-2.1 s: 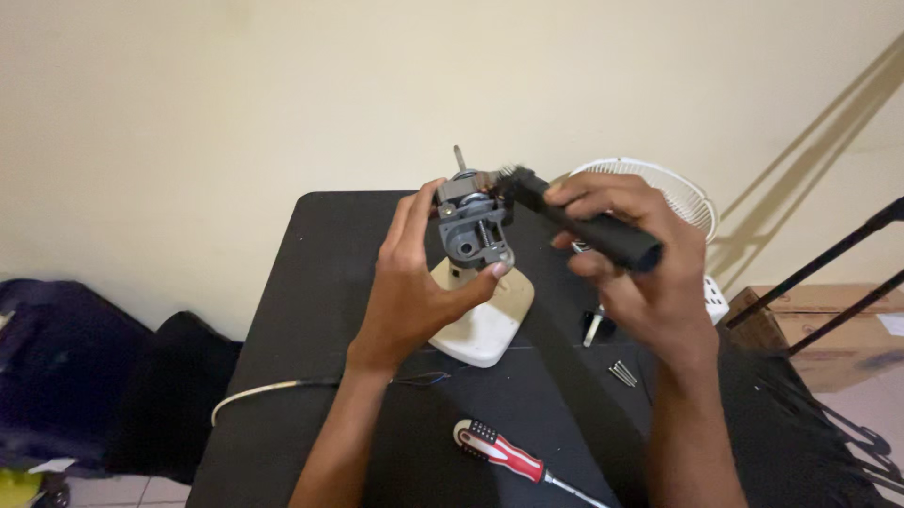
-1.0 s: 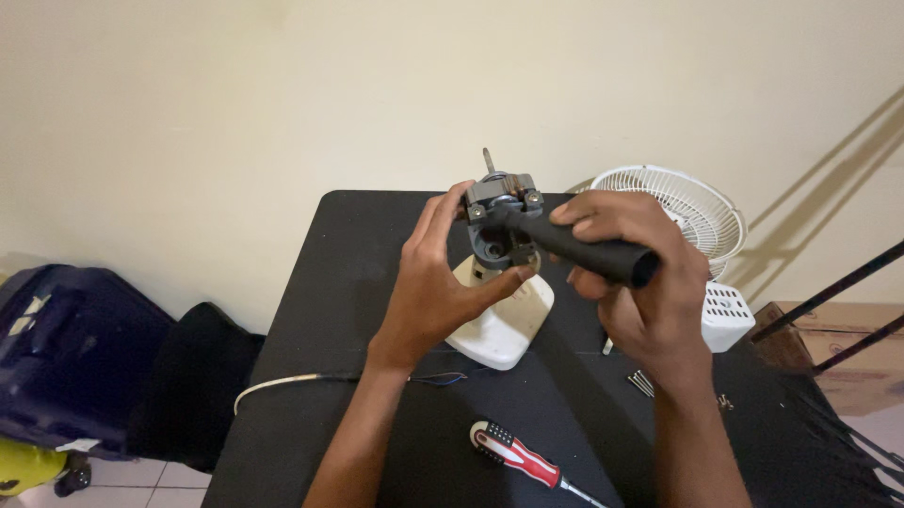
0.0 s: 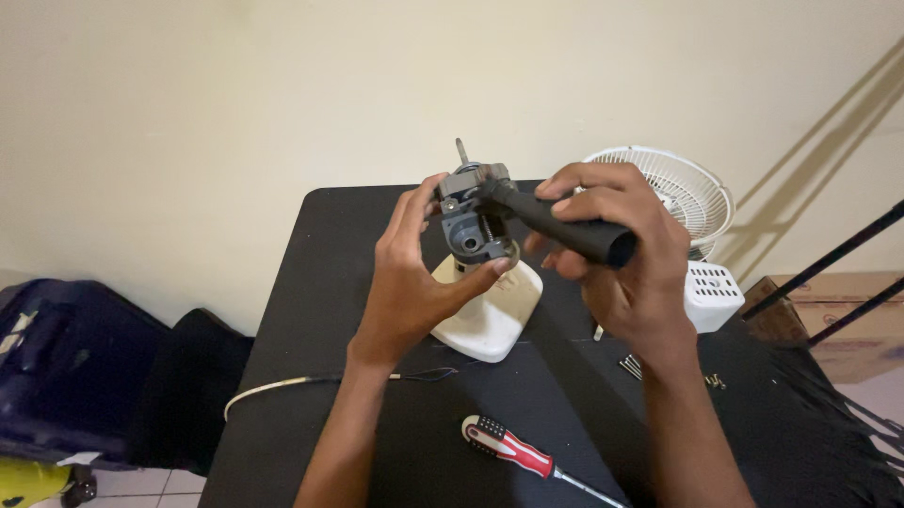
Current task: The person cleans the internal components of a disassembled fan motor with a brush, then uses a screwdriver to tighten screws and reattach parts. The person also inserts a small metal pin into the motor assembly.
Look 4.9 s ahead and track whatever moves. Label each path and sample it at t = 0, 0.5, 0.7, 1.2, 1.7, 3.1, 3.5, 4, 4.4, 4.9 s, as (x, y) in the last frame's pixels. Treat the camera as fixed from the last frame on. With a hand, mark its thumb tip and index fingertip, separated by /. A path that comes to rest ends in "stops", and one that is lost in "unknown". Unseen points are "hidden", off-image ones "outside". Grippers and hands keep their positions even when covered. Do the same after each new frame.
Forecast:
black brush nozzle: (557, 223) (629, 166) (615, 174) (617, 177) (609, 212) (599, 204) (602, 201) (607, 209) (593, 214) (605, 229)
left hand: (511, 271)/(448, 178) (506, 261)/(443, 173) (519, 264)/(442, 171) (490, 256)/(434, 167) (474, 265)/(438, 172) (480, 264)/(435, 174) (480, 261)/(435, 173) (478, 261)/(437, 172) (477, 259)/(447, 169) (479, 260)/(453, 174)
right hand: (562, 261)/(572, 202) (638, 171)/(649, 139) (614, 174)/(636, 161) (620, 169)/(625, 150) (599, 217)/(597, 202) (602, 198)/(591, 186) (597, 220)/(603, 190) (596, 230)/(603, 190) (584, 249)/(586, 207) (591, 259)/(585, 215)

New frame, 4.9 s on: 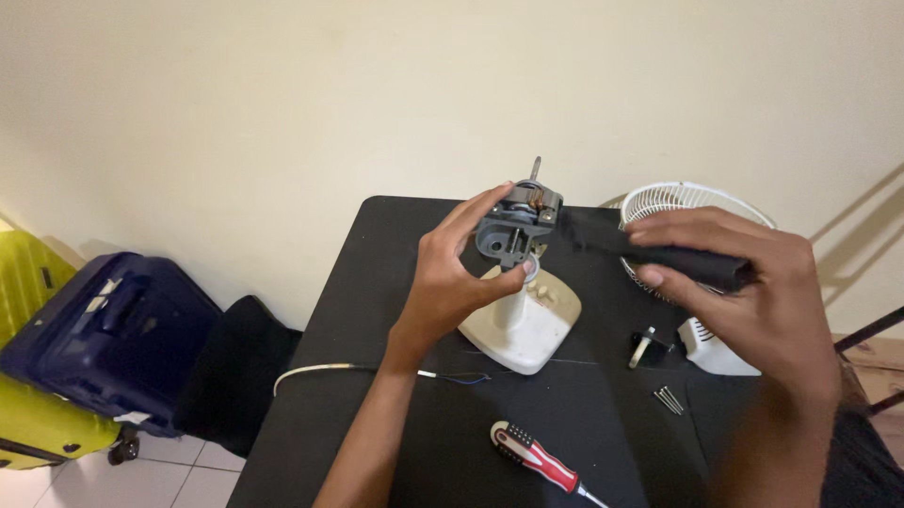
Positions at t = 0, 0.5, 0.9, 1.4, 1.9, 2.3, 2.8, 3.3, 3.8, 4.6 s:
black brush nozzle: (655, 250) (648, 244) (645, 250) (680, 201) (630, 186) (635, 196) (634, 196) (638, 195) (656, 195) (589, 241)
left hand: (528, 267)/(512, 185) (530, 268)/(513, 185) (528, 271)/(511, 190) (531, 269)/(493, 178) (529, 277)/(503, 186) (529, 275)/(505, 184) (530, 273)/(505, 181) (529, 277)/(506, 183) (526, 276)/(500, 185) (533, 271)/(496, 182)
right hand: (638, 277)/(636, 235) (633, 272)/(631, 232) (629, 275)/(626, 238) (675, 217)/(697, 189) (630, 212)/(637, 199) (638, 225)/(648, 216) (643, 225)/(645, 224) (648, 221)/(654, 229) (623, 226)/(661, 184) (567, 267)/(588, 223)

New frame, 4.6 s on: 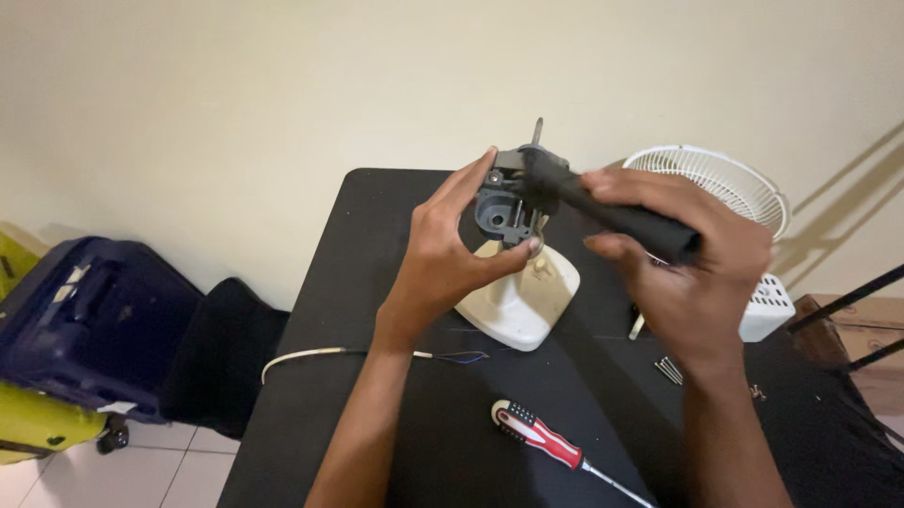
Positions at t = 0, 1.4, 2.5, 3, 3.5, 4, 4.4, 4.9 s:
black brush nozzle: (609, 210) (627, 211) (596, 216) (600, 214) (691, 256) (624, 223) stops
left hand: (537, 246)/(493, 148) (536, 269)/(490, 159) (522, 270)/(496, 158) (519, 260)/(493, 156) (523, 253)/(515, 153) (536, 248)/(488, 140) (525, 243)/(491, 149) (527, 244)/(490, 151)
right hand: (585, 242)/(606, 190) (636, 236)/(634, 193) (544, 223)/(557, 151) (542, 229)/(562, 153) (702, 230)/(652, 212) (617, 233)/(613, 207) (613, 250)/(607, 218) (616, 252)/(609, 219)

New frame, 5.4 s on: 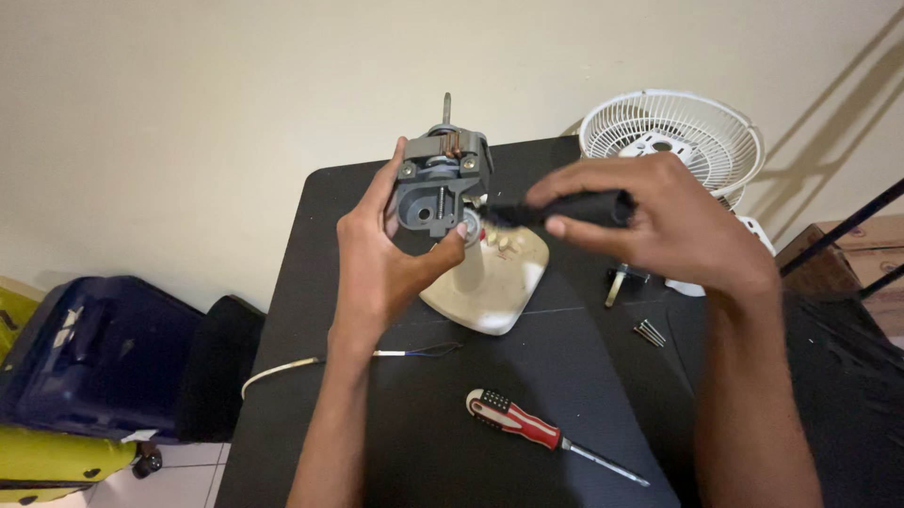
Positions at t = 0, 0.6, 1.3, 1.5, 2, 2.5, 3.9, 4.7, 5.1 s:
black brush nozzle: (555, 213) (550, 223) (559, 206) (556, 226) (555, 200) (557, 211) (576, 210) (500, 229) (493, 230)
left hand: (460, 234)/(402, 140) (459, 233)/(403, 139) (465, 235)/(404, 140) (463, 235)/(406, 138) (463, 236)/(410, 141) (459, 237)/(408, 140) (458, 255)/(405, 136) (485, 251)/(423, 150) (486, 251)/(417, 150)
right hand: (549, 234)/(536, 208) (546, 246)/(529, 220) (550, 231)/(535, 200) (552, 253)/(533, 223) (549, 223)/(538, 188) (554, 241)/(542, 208) (571, 247)/(562, 205) (499, 250)/(494, 209) (486, 253)/(509, 196)

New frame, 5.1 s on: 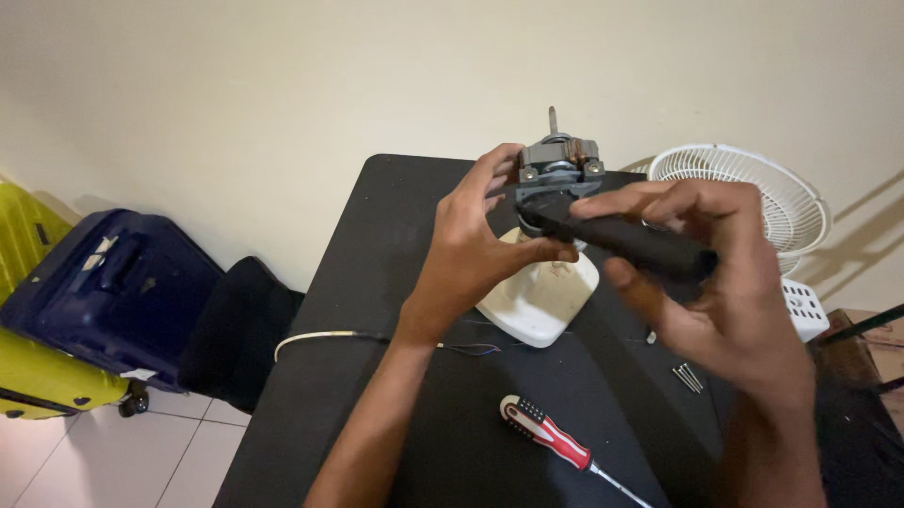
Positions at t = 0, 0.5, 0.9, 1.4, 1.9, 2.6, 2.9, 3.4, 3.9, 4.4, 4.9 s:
black brush nozzle: (616, 236) (621, 216) (631, 204) (650, 216) (681, 210) (688, 194) (687, 197) (698, 206) (686, 216) (658, 229) (615, 236)
left hand: (577, 258)/(526, 150) (577, 259)/(529, 146) (581, 261)/(529, 146) (576, 258)/(528, 147) (566, 256)/(520, 142) (560, 253)/(514, 142) (559, 255)/(517, 145) (557, 255)/(513, 143) (579, 261)/(522, 137) (579, 254)/(530, 141) (579, 254)/(541, 154)
right hand: (598, 257)/(647, 205) (623, 232)/(662, 194) (630, 219)/(676, 174) (636, 231)/(687, 186) (671, 222)/(724, 178) (675, 217)/(742, 170) (671, 213)/(734, 171) (672, 217)/(740, 172) (657, 229)/(721, 187) (626, 247)/(683, 212) (598, 261)/(634, 218)

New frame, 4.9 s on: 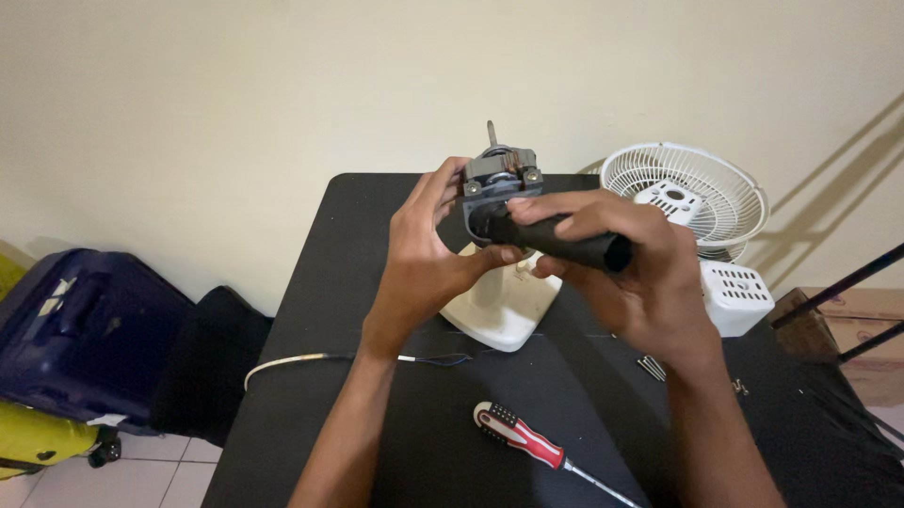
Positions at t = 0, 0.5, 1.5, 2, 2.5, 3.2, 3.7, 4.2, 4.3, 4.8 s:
black brush nozzle: (552, 237) (581, 211) (554, 234) (551, 232) (547, 231) (545, 232) (546, 229) (553, 228) (548, 231) (613, 220)
left hand: (528, 256)/(486, 164) (516, 258)/(474, 156) stops
right hand: (541, 262)/(565, 220) (563, 230)/(605, 200) (528, 252)/(567, 214) (526, 249)/(565, 210) (524, 249)/(567, 209) (527, 251)/(566, 212) (523, 251)/(559, 212) (524, 246)/(570, 205) (524, 247)/(568, 210) (587, 239)/(650, 196)

